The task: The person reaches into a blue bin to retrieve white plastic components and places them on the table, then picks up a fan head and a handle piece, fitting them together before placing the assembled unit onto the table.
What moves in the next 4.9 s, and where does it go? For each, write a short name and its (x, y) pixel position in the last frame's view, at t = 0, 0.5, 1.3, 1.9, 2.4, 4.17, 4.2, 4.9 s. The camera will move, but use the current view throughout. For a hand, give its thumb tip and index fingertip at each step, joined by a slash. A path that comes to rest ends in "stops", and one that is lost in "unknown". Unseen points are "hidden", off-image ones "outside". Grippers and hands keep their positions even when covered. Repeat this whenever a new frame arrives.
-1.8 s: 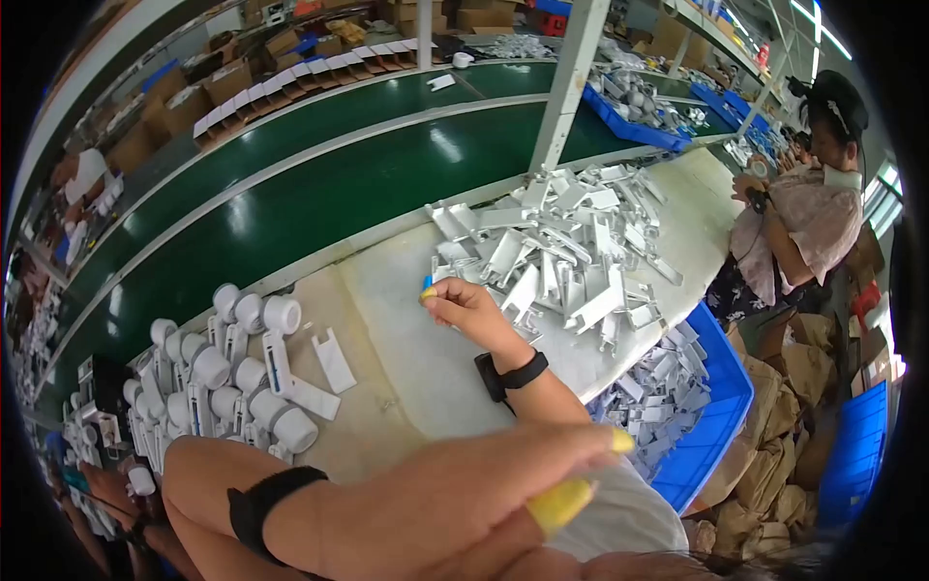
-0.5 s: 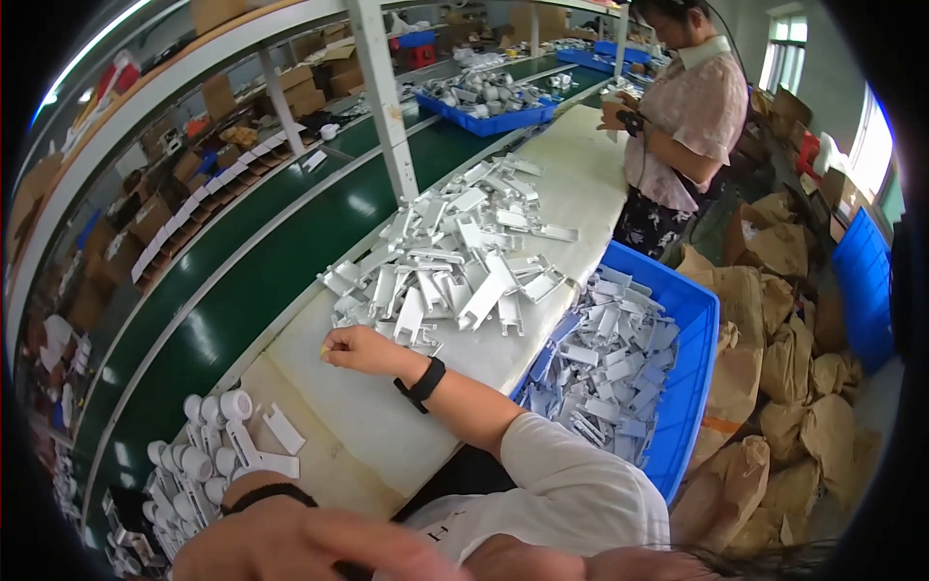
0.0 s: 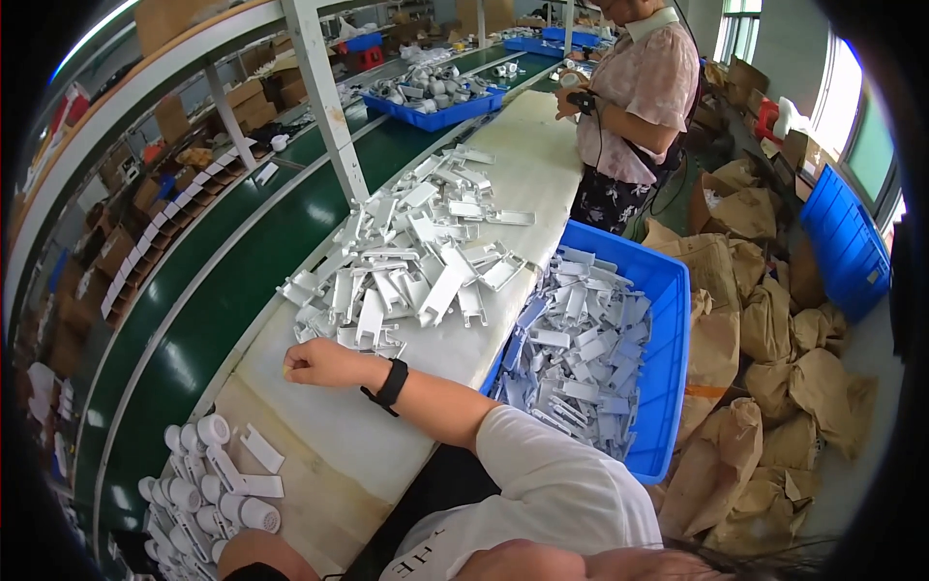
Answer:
right hand: (292, 380)/(295, 374) (296, 384)/(301, 380) (308, 384)/(307, 379) (308, 388)/(306, 381) (306, 391)/(308, 385) stops

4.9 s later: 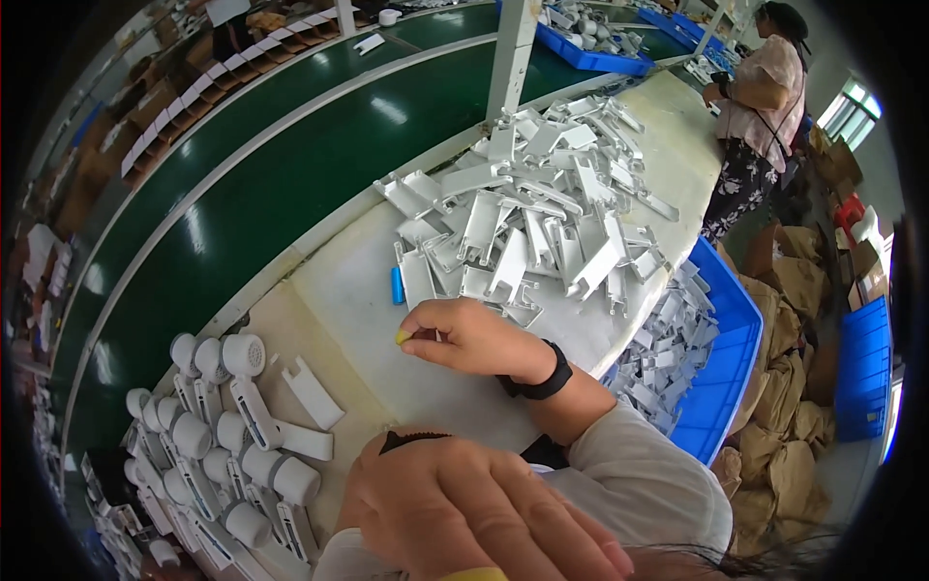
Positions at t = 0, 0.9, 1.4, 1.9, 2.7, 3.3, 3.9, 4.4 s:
bunch of white plastic covers: hidden hidden hidden hidden hidden (659, 409) (631, 419) (664, 396)
left hand: outside (673, 565)/(675, 502) outside/(644, 558) (590, 533)/(635, 544) (598, 524)/(658, 534) (654, 380)/(650, 357) (614, 383)/(576, 367) (653, 364)/(630, 366)
right hand: (417, 350)/(414, 337) (420, 348)/(417, 338) (418, 346)/(415, 336) (420, 350)/(417, 341) (422, 347)/(418, 333) (685, 364)/(688, 369) (637, 394)/(628, 396) (656, 369)/(649, 362)

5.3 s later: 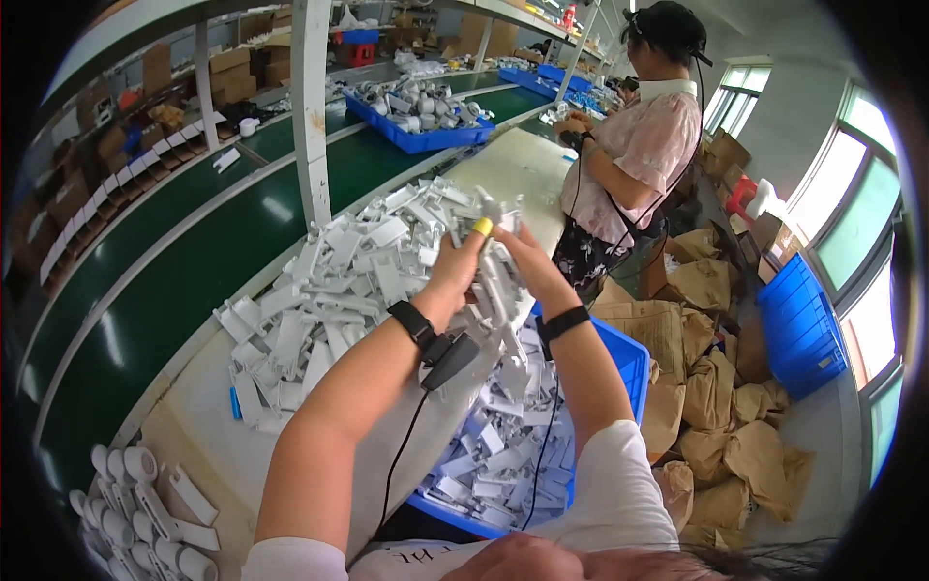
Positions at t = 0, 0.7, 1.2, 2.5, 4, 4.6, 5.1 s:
bunch of white plastic covers: hidden hidden (517, 390) (553, 422) (390, 255) hidden hidden
left hand: (479, 224)/(465, 237) (524, 310)/(525, 315) (501, 408)/(473, 403) (542, 406)/(518, 403) (352, 271)/(356, 258) (325, 301)/(341, 276) (537, 422)/(534, 420)
right hand: (491, 231)/(496, 220) (564, 345)/(566, 344) (528, 350)/(545, 343) (575, 391)/(551, 393) (422, 185)/(430, 190) (578, 351)/(576, 345) (560, 435)/(573, 437)

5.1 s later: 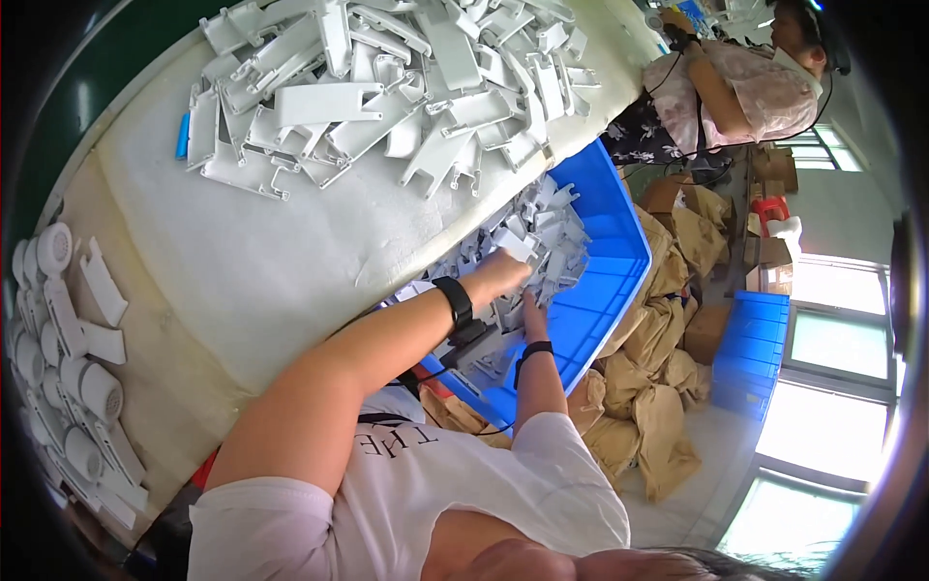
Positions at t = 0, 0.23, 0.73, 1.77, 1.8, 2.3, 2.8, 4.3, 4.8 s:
white plastic handle cover: hidden hidden hidden hidden hidden hidden hidden outside (131, 66)
bunch of white plastic covers: hidden (481, 296) (472, 307) (551, 36) (527, 21) (361, 21) (292, 64) hidden hidden
left hand: (520, 267)/(514, 262) (471, 254)/(445, 249) (491, 275)/(458, 248) (556, 137)/(526, 27) (523, 113)/(484, 8) (323, 61)/(294, 16) (273, 112)/(240, 53) (193, 319)/(184, 291) (190, 320)/(186, 294)
right hand: (514, 287)/(521, 294) (511, 292)/(519, 302) (488, 291)/(464, 290) (573, 91)/(550, 56) (548, 71)/(526, 38) (416, 22)/outside (425, 79)/(427, 33) outside outside

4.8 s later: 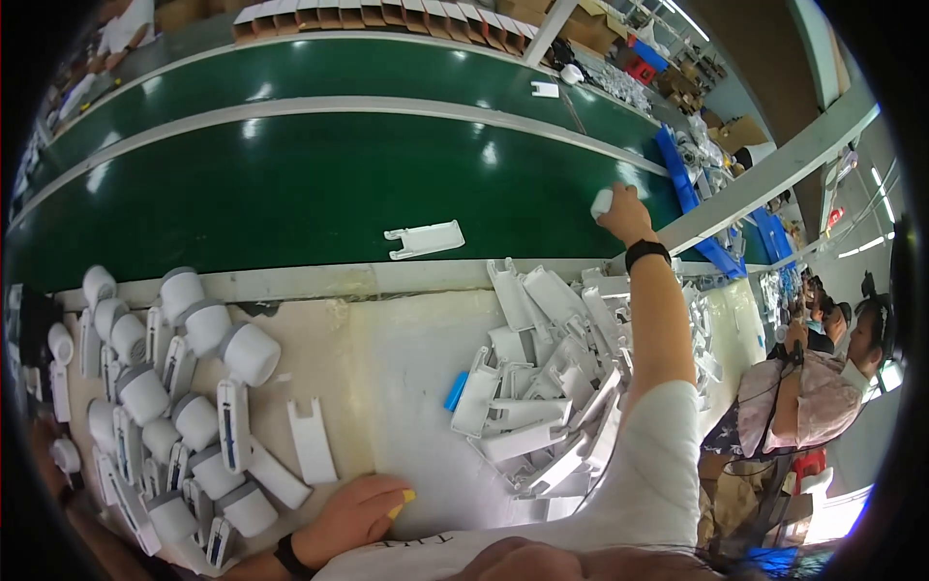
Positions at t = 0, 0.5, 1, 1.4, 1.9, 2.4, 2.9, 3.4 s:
white handheld fan with handle: (602, 205) (400, 530) (395, 522) (343, 505) (438, 544) (427, 533) (442, 537) (439, 531)
white plastic handle cover: (427, 238) (427, 238) (390, 241) (371, 421) (392, 487) stops
left hand: (398, 511)/(409, 496) (407, 542)/(363, 477) (404, 541)/(411, 504) (366, 518)/(404, 510) (395, 536)/(437, 538) (403, 541)/(430, 532) (403, 538)/(425, 525) (411, 536)/(414, 522)
right hand: (601, 219)/(615, 185) (427, 558)/(354, 488) (384, 259)/(400, 217) (385, 484)/(363, 380) (477, 567)/(461, 473) (488, 522)/(448, 471) (474, 540)/(497, 509) (484, 530)/(487, 504)

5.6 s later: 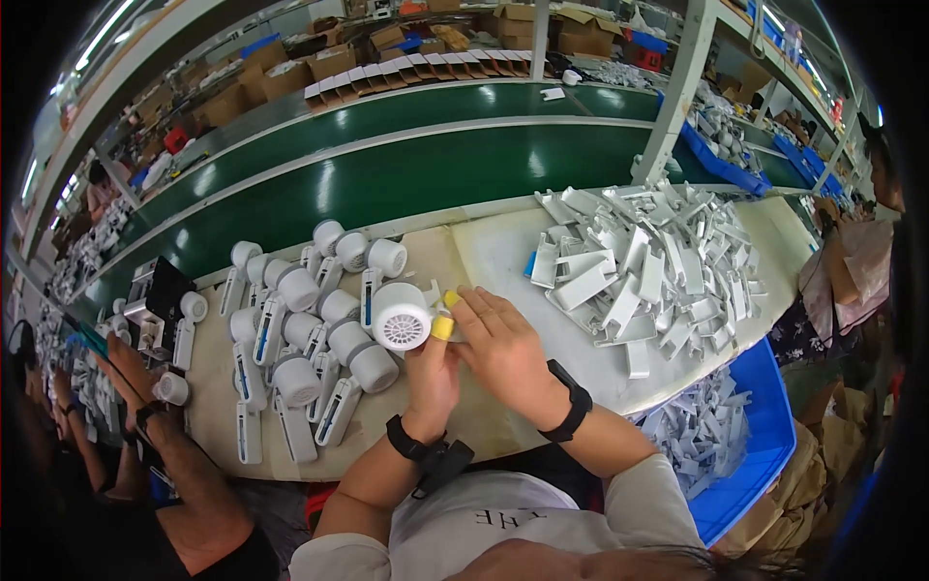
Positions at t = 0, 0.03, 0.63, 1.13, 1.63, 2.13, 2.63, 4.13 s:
white handheld fan with handle: (417, 321) (415, 319) (421, 321) (415, 312) (424, 314) (424, 316) (426, 315) (182, 323)
white plastic handle cover: (459, 328) (457, 328) (476, 349) (454, 342) (458, 339) (459, 339) (461, 339) hidden
left hand: (444, 323)/(442, 299) (441, 322)/(438, 299) (432, 328)/(432, 298) (418, 309)/(432, 303) (430, 312)/(435, 302) (430, 313)/(437, 302) (432, 315)/(437, 303) (193, 347)/(184, 348)
right hand: (464, 343)/(461, 300) (462, 343)/(459, 301) (487, 365)/(510, 353) (468, 365)/(483, 370) (473, 364)/(487, 365) (477, 362)/(487, 364) (477, 364)/(489, 364) (480, 370)/(476, 361)

